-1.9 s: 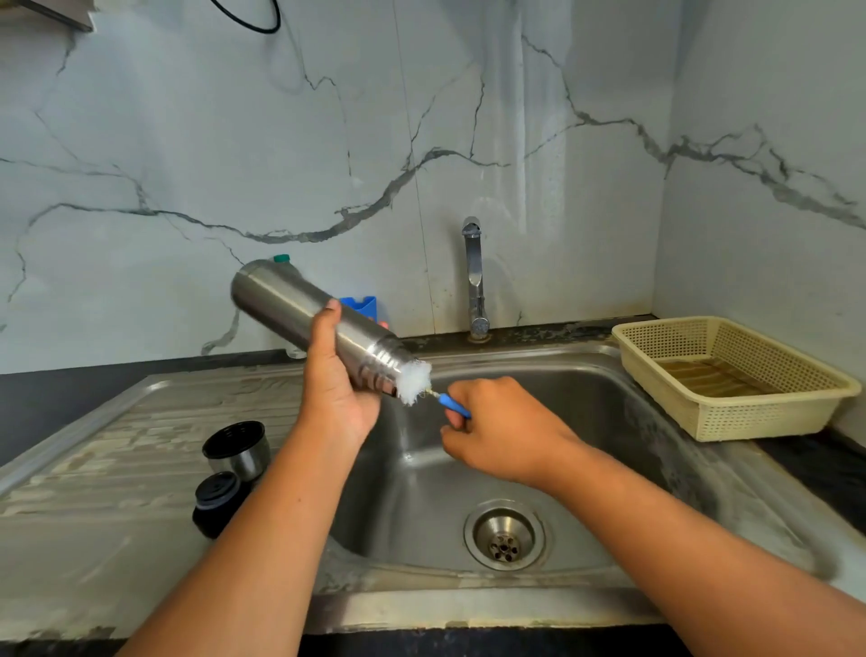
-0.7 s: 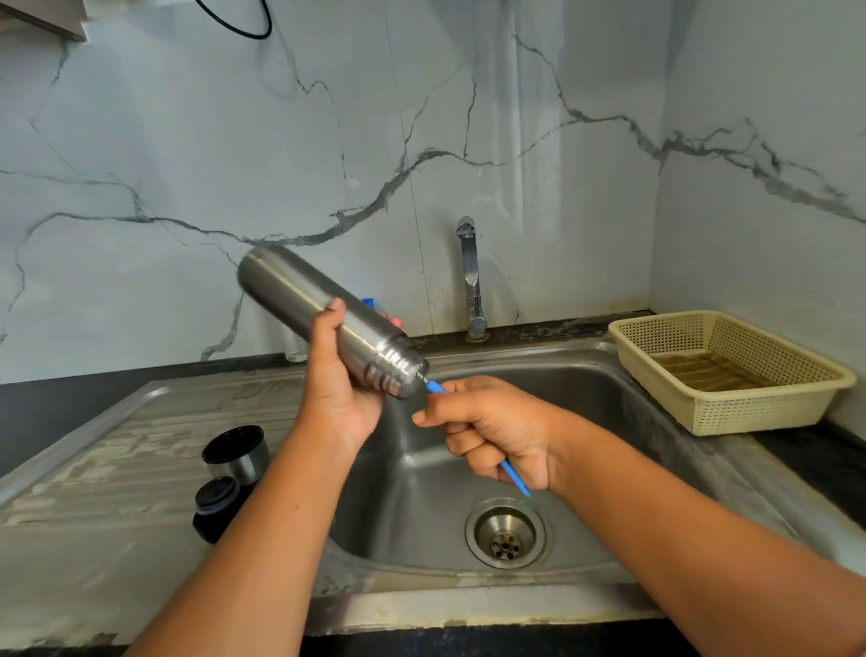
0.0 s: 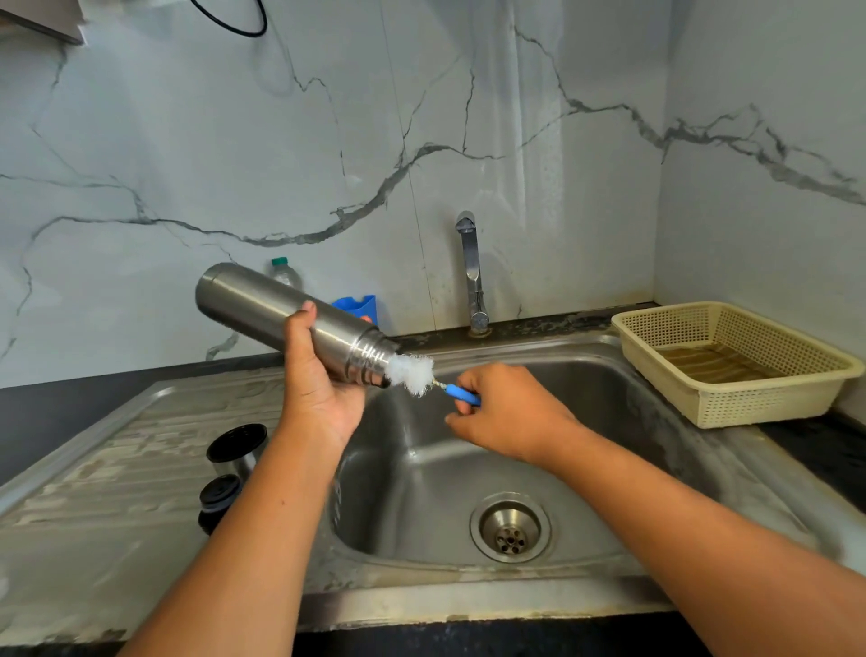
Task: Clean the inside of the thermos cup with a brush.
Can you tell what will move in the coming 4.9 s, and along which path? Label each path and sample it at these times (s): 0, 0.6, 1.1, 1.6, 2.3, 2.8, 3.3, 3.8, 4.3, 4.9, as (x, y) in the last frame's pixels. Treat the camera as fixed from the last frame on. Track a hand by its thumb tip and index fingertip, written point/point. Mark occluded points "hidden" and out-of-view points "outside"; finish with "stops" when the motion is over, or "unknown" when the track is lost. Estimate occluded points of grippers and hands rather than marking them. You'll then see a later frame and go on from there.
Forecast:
stainless steel thermos: (295, 324) (307, 330) (333, 338) (299, 335) (302, 338) (300, 333) (344, 342) (313, 341) (339, 333) (339, 341)
blue and white bottle brush: (437, 383) (429, 386) (425, 397) (430, 389) (426, 394) (420, 388) (441, 386) (437, 372) (435, 382) (417, 392)
left hand: (323, 302)/(348, 310) (330, 304)/(348, 313) (353, 317)/(366, 326) (323, 308)/(337, 319) (326, 310)/(341, 323) (325, 308)/(340, 318) (373, 322)/(369, 334) (344, 315)/(348, 326) (359, 313)/(370, 324) (356, 317)/(369, 331)
right hand: (459, 418)/(477, 421) (453, 406)/(460, 404) (441, 415)/(452, 417) (454, 405)/(474, 415) (454, 413)/(468, 421) (437, 385)/(459, 426) (441, 395)/(445, 390) (447, 378)/(457, 375) (434, 385)/(449, 406) (423, 398)/(456, 425)

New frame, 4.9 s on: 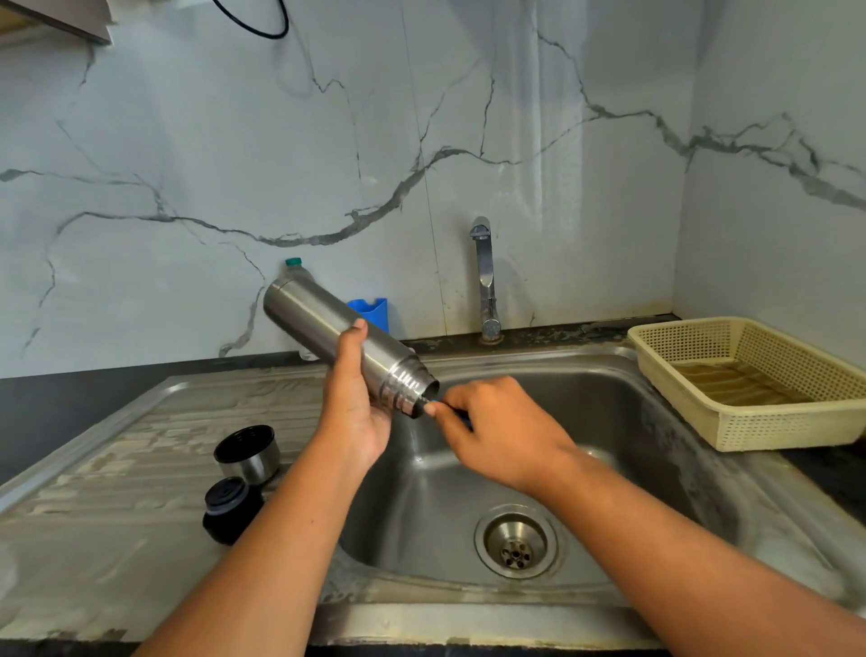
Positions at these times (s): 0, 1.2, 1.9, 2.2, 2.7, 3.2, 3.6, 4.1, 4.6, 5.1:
stainless steel thermos: (349, 345) (370, 351) (358, 347) (349, 349) (355, 336) (334, 342) (351, 350) (361, 349) (328, 347) (323, 347)
blue and white bottle brush: (425, 402) (452, 402) (447, 397) (444, 400) (440, 395) (441, 396) (437, 396) (453, 391) (452, 379) (443, 392)
left hand: (367, 322)/(379, 336) (394, 331)/(391, 344) (380, 327)/(384, 337) (369, 329)/(375, 338) (376, 322)/(380, 333) (353, 321)/(359, 330) (371, 328)/(376, 339) (386, 332)/(383, 345) (354, 323)/(360, 339) (347, 323)/(352, 336)
right hand: (431, 409)/(464, 437) (457, 407)/(464, 424) (454, 394)/(471, 420) (455, 392)/(463, 429) (445, 396)/(455, 431) (452, 404)/(478, 432) (443, 405)/(461, 427) (458, 394)/(457, 399) (483, 384)/(478, 374) (461, 388)/(489, 423)

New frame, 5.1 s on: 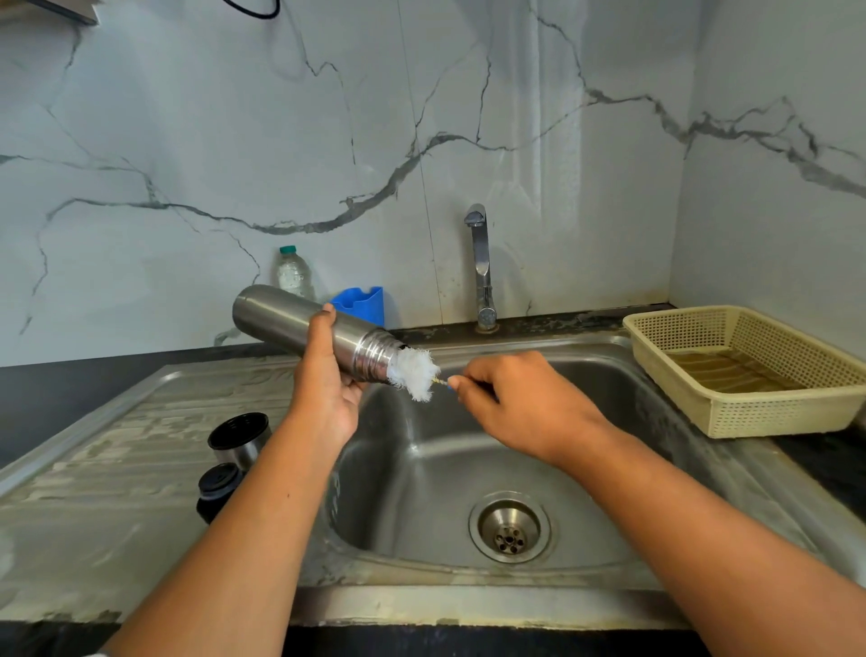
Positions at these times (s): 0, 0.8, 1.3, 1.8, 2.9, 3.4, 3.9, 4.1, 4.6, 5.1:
stainless steel thermos: (317, 335) (321, 331) (317, 328) (306, 325) (260, 323) (270, 315) (263, 318) (266, 321) (249, 327) (260, 327)
blue and white bottle brush: (436, 379) (446, 378) (455, 373) (459, 376) (491, 374) (502, 383) (504, 368) (506, 375) (517, 351) (482, 376)
left hand: (340, 311)/(345, 324) (347, 310)/(351, 322) (342, 306)/(345, 321) (331, 301)/(331, 320) (294, 296)/(278, 326) (302, 294)/(288, 315) (298, 294)/(282, 321) (297, 298)/(281, 322) (282, 294)/(272, 319) (305, 296)/(288, 315)
right hand: (454, 376)/(481, 410) (462, 382)/(478, 405) (472, 383)/(481, 388) (480, 379)/(492, 402) (516, 381)/(515, 385) (521, 375)/(541, 414) (523, 376)/(539, 391) (521, 371)/(554, 401) (536, 355)/(525, 375) (488, 373)/(488, 414)

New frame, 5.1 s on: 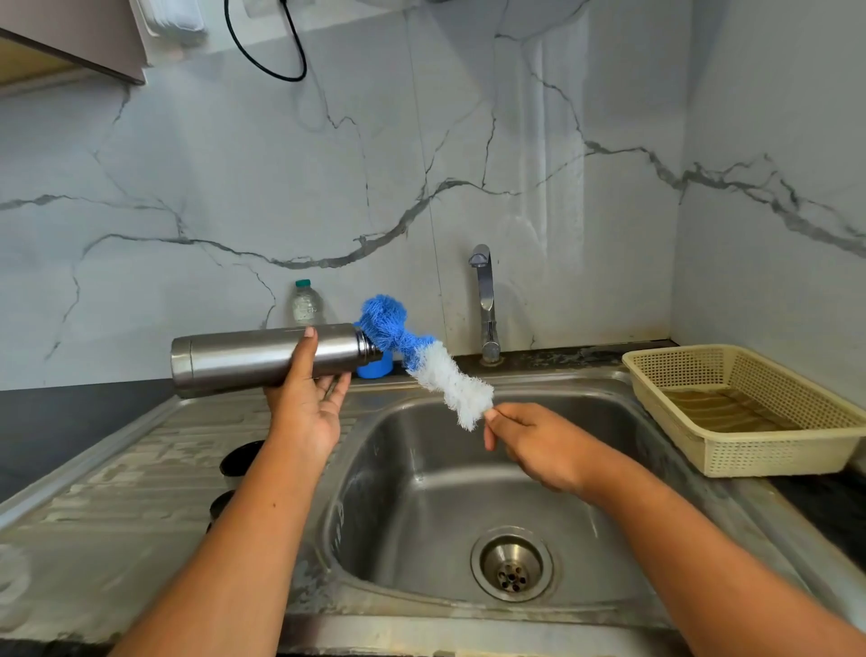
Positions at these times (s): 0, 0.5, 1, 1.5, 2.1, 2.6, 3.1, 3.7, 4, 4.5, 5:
stainless steel thermos: (275, 358) (295, 360) (267, 358) (296, 358) (289, 359) (297, 355) (276, 364) (271, 364) (270, 360) (295, 361) (311, 350)
blue and white bottle brush: (483, 409) (466, 416) (472, 428) (461, 418) (468, 420) (475, 419) (460, 425) (445, 413) (449, 410) (457, 410) (457, 416)
left hand: (318, 330)/(301, 347) (344, 333)/(321, 348) (321, 328)/(302, 342) (343, 332)/(324, 346) (334, 332)/(318, 345) (342, 332)/(322, 345) (323, 332)/(311, 348) (316, 330)/(311, 338) (311, 328)/(309, 335) (343, 337)/(333, 336) (349, 332)/(339, 335)
right hand: (488, 407)/(489, 446) (469, 417)/(484, 452) (475, 423)/(489, 458) (464, 418)/(478, 452) (472, 418)/(484, 451) (481, 420)/(494, 451) (466, 425)/(481, 455) (452, 419)/(453, 446) (455, 420)/(450, 443) (466, 428)/(457, 435) (464, 432)/(461, 439)

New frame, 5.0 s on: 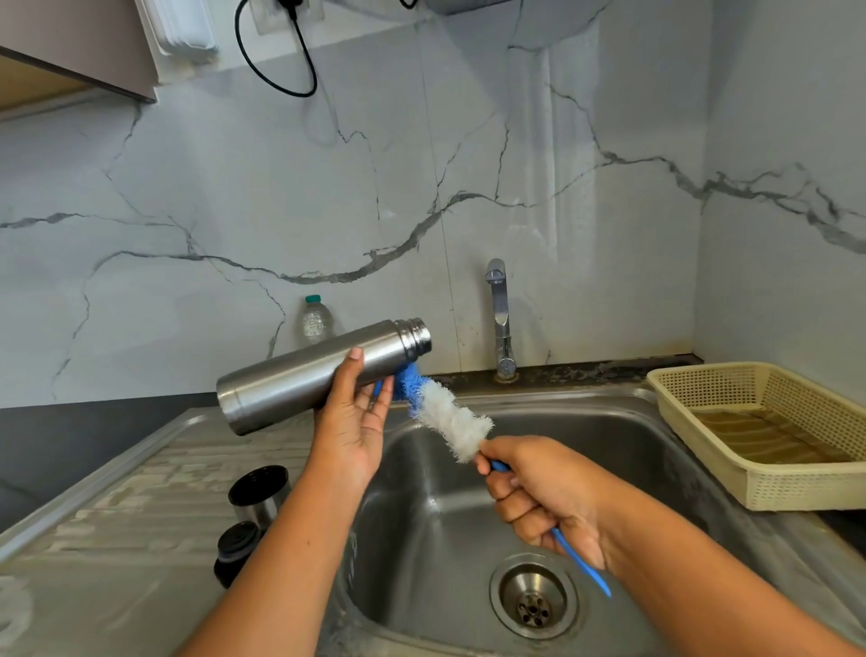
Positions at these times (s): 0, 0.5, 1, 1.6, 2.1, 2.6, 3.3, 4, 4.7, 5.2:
stainless steel thermos: (323, 373) (327, 380) (318, 383) (287, 380) (276, 381) (285, 373) (296, 367) (282, 374) (282, 384) (262, 385)
blue and white bottle brush: (478, 444) (488, 431) (492, 431) (489, 432) (494, 432) (485, 430) (471, 434) (478, 430) (481, 436) (470, 443)
left hand: (363, 354)/(351, 355) (336, 357)/(359, 370) (329, 360)/(343, 374) (323, 360)/(309, 375) (315, 358)/(295, 375) (333, 356)/(295, 365) (345, 360)/(291, 365) (322, 354)/(298, 367) (301, 352)/(317, 371) (298, 352)/(296, 367)
right hand: (486, 461)/(483, 470) (497, 441)/(495, 462) (494, 433)/(496, 468) (492, 437)/(491, 466) (498, 436)/(497, 463) (493, 437)/(496, 467) (477, 442)/(490, 477) (487, 438)/(486, 468) (488, 442)/(476, 469) (478, 461)/(460, 474)

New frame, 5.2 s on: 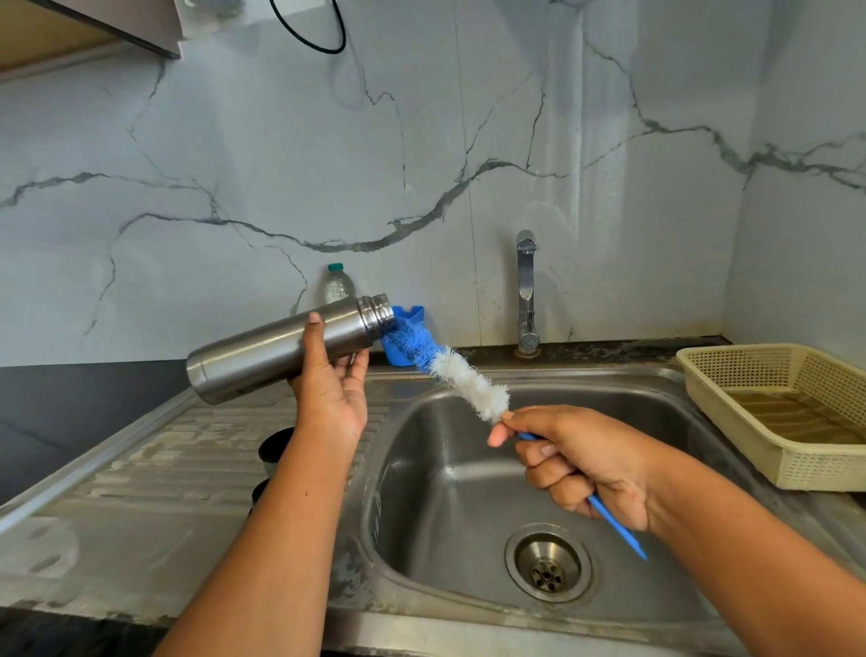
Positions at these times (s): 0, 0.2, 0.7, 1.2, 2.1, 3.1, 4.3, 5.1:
stainless steel thermos: (291, 348) (290, 344) (271, 353) (306, 343) (346, 337) (427, 354) (367, 334) (368, 335)
blue and white bottle brush: (499, 410) (499, 408) (508, 394) (498, 405) (511, 391) (538, 374) (522, 394) (525, 402)
left hand: (327, 316)/(322, 332) (328, 312)/(319, 328) (319, 322)/(287, 335) (337, 311)/(330, 323) (327, 317)/(337, 334) (393, 327)/(360, 337) (315, 333)/(316, 349) (300, 335)/(308, 340)
right hand: (507, 429)/(489, 441) (506, 424)/(490, 439) (519, 405)/(492, 424) (504, 412)/(483, 421) (521, 399)/(497, 407) (537, 380)/(518, 391) (526, 393)/(517, 426) (529, 400)/(528, 438)

